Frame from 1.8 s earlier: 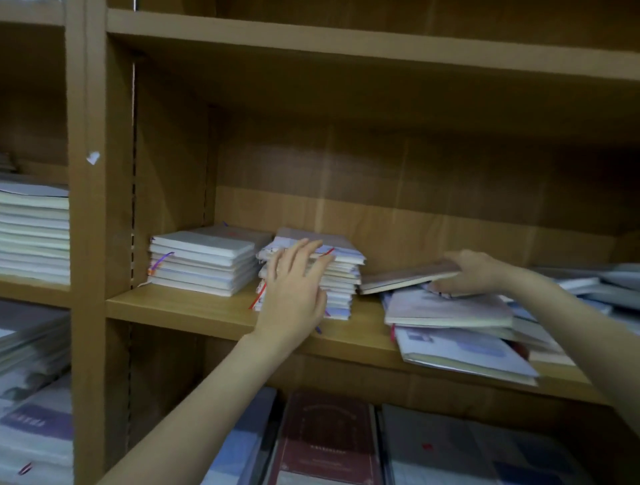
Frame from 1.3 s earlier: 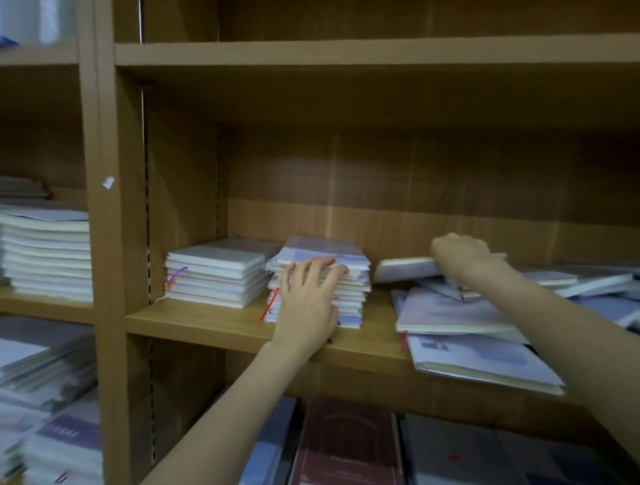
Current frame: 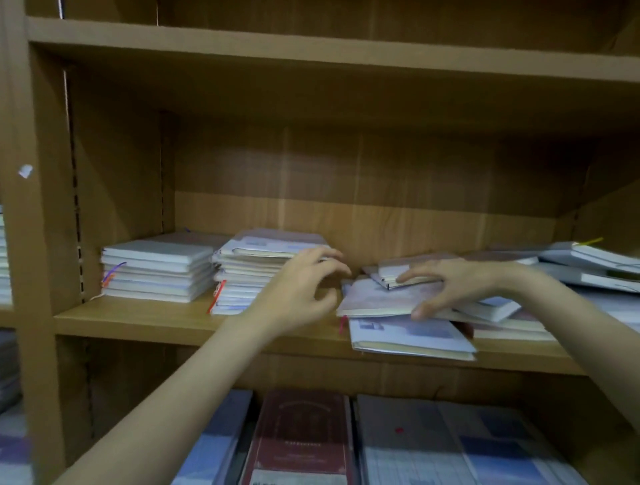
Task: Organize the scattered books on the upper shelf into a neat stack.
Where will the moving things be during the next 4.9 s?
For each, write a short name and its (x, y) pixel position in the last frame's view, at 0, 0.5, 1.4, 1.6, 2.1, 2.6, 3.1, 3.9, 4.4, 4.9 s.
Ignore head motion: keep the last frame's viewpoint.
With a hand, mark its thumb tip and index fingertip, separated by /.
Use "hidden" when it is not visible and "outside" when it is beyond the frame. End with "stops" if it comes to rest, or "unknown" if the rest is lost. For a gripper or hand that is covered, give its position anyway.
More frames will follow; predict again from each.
blue book with green ribbon: (492, 307) (492, 307) (498, 294) (505, 301) (528, 320) (562, 272) (246, 181) (166, 240) (160, 243) (160, 243)
gray book with purple ribbon: (505, 260) (505, 260) (505, 260) (505, 260) (505, 260) (505, 260) (505, 260) (505, 260) (505, 260) (487, 268)
bunch of thin lavender notebooks: (400, 290) (414, 268) (403, 265) (400, 262) (382, 282) (400, 291) (377, 287) (377, 287) (377, 287) (380, 282)
left hand: (336, 292)/(345, 278) (379, 341)/(370, 271) (375, 269)/(374, 254) (373, 264)/(372, 246) (355, 297)/(358, 289) (380, 298)/(384, 268) (161, 289)/(158, 250) (152, 276)/(154, 243) (349, 287)/(361, 269) (376, 295)/(389, 279)
right hand: (406, 313)/(389, 281) (427, 256)/(436, 257) (500, 316)/(479, 302) (524, 303)/(491, 281) (565, 349)/(522, 311) (632, 277)/(604, 249) (296, 178)/(279, 162) (276, 231)/(276, 214) (518, 304)/(498, 265) (475, 274)/(456, 267)

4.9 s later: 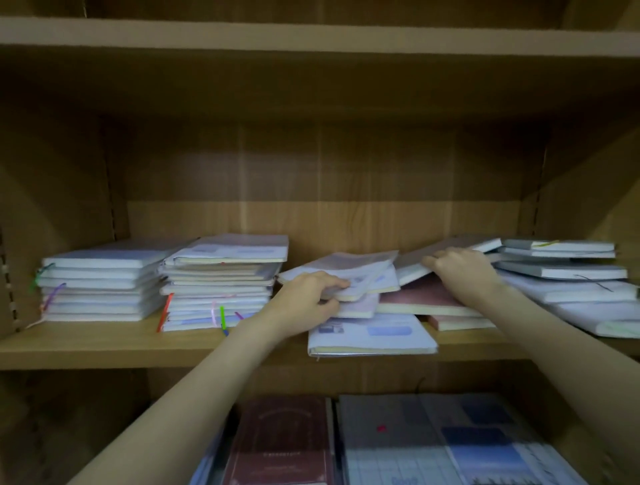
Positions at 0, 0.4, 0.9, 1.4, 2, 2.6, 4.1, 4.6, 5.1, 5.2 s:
gray book with purple ribbon: (445, 257) (468, 215) (339, 204) (151, 245) (134, 244) (140, 244) stops
bunch of thin lavender notebooks: (342, 280) (342, 279) (322, 285) stops
dusty pink book: (425, 297) (425, 297) (425, 297) (425, 297) (425, 297) (435, 293) (476, 242) (461, 173) (449, 309) (448, 311)
left hand: (337, 294)/(350, 276) (340, 293)/(344, 265) (278, 228)/(282, 215) (94, 259)/(84, 231) (138, 271)/(146, 243) (363, 316)/(357, 271) (409, 260)/(395, 273) (403, 199)/(406, 168) (389, 283)/(399, 282) (389, 291)/(401, 287)
right hand: (439, 263)/(421, 257) (503, 209)/(490, 202) (396, 186)/(391, 161) (193, 243)/(172, 243) (284, 244)/(283, 235) (458, 322)/(459, 290) (555, 206)/(547, 213) (501, 198)/(502, 183) (486, 335)/(468, 313) (479, 356)/(459, 308)

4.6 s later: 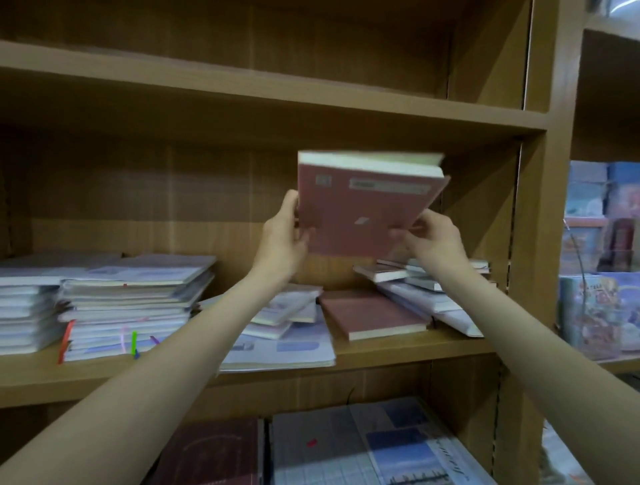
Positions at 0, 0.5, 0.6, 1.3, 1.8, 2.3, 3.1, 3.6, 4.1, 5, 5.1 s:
dusty pink book: (365, 203) (362, 321) (361, 323) (365, 306) (370, 306) (363, 315) stops
second dusty pink book: (372, 314) (372, 314) (372, 314) (372, 314) (376, 331) (366, 329) stops
pink and lavender gradient book: (380, 272) (380, 272) (380, 272) (380, 272) (380, 272) (380, 272) (401, 269) (337, 264) (293, 308) (303, 293) (310, 290)
gray book with yellow ribbon: (443, 265) (443, 265) (443, 265) (443, 265) (443, 265) (443, 265) (445, 258) (417, 270) (437, 269) stops
thin blue notebook with dark ribbon: (437, 270) (437, 270) (437, 270) (437, 270) (437, 270) (426, 266) (409, 259) (423, 269) (440, 282) stops
left hand: (313, 225)/(314, 198) (308, 300)/(318, 298) (308, 308)/(320, 303) (317, 320)/(326, 307) (357, 325)/(353, 303) (360, 312)/(357, 297) (377, 263)/(380, 265) (306, 246)/(320, 234) (209, 291)/(228, 278) (241, 302)/(257, 297) (250, 300)/(266, 294)
right hand: (391, 225)/(392, 214) (383, 342)/(372, 323) (376, 361)/(365, 320) (381, 322)/(374, 302) (403, 321)/(393, 303) (395, 277)/(393, 255) (425, 256)/(426, 247) (397, 276)/(409, 270) (318, 292)/(334, 301) (325, 286)/(326, 287) (335, 285)/(332, 280)

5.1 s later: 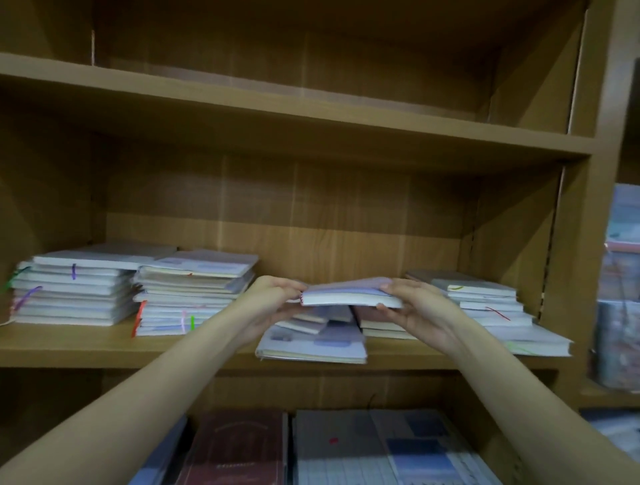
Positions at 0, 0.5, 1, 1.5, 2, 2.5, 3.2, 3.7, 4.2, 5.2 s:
pink and lavender gradient book: (350, 293) (398, 290) (409, 292) (393, 303) (395, 309) (381, 302) stops
gray book with yellow ribbon: (468, 283) (468, 283) (468, 283) (449, 279) (462, 272) (453, 294) (449, 244) (328, 221) (258, 248) (223, 256)
thin blue notebook with dark ribbon: (472, 296) (472, 296) (463, 288) (454, 281) (446, 274) (444, 308) (439, 260) (246, 233) (190, 260) (200, 260)
left hand: (298, 297)/(311, 293) (355, 291)/(360, 290) (372, 291)/(374, 286) (388, 283)/(394, 282) (409, 296)/(410, 299) (417, 294)/(424, 295) (403, 254)/(410, 252) (202, 227)/(208, 229) (166, 283)/(152, 247) (136, 282)/(142, 259)
right hand: (377, 289)/(374, 286) (428, 299)/(427, 278) (444, 283)/(440, 283) (449, 288)/(456, 274) (458, 272)/(475, 277) (465, 319)/(455, 285) (486, 261)/(471, 238) (352, 230)/(348, 209) (252, 252)/(252, 239) (216, 255)/(207, 240)

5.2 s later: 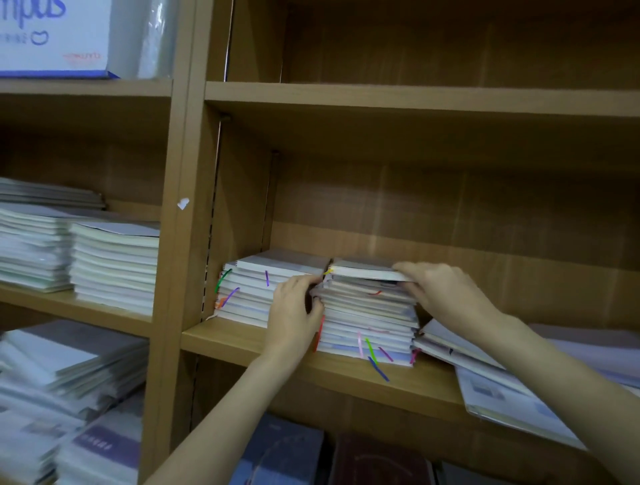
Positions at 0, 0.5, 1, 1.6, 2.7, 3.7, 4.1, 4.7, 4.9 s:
gray book with yellow ribbon: (368, 271) (357, 257) (280, 256) (271, 255) stops
gray book with red ribbon: hidden hidden hidden hidden outside outside (628, 271) (267, 248) (266, 249)
left hand: (316, 295)/(321, 272) (273, 320)/(284, 275) (238, 326)/(236, 286) (397, 310)/(404, 281) (616, 389)/(613, 364) (603, 393)/(602, 354) (596, 275)/(531, 229) (250, 284)/(244, 253) (247, 292)/(247, 261)
right hand: (399, 276)/(386, 258) (373, 258)/(378, 258) (293, 256)/(298, 247) (567, 311)/(556, 297) outside outside (639, 283)/(634, 255) (301, 275)/(307, 263) (313, 269)/(312, 248)

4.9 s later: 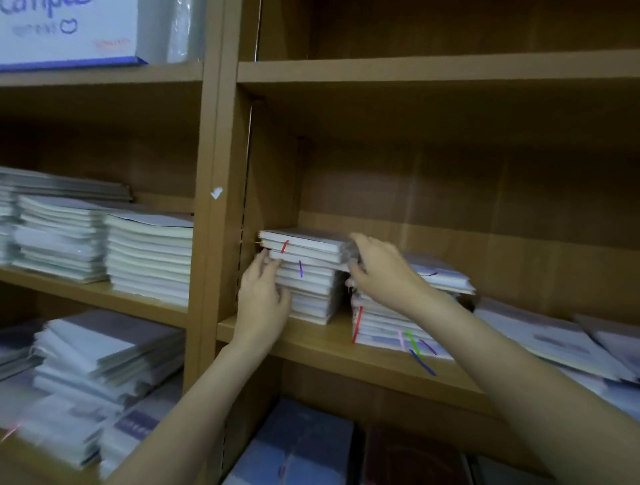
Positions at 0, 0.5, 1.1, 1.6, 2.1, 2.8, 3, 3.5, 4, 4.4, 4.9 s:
pink and lavender gradient book: (612, 338) (612, 338) (612, 338) (612, 338) (612, 338) outside outside outside outside outside outside
gray book with red ribbon: (305, 239) (322, 245) hidden hidden hidden hidden hidden hidden hidden hidden hidden
left hand: (283, 283)/(281, 251) (424, 296)/(439, 276) outside outside (639, 354)/(620, 333) outside outside outside outside outside outside
right hand: (351, 260)/(348, 238) (614, 314)/(594, 291) outside outside outside outside outside outside outside outside outside

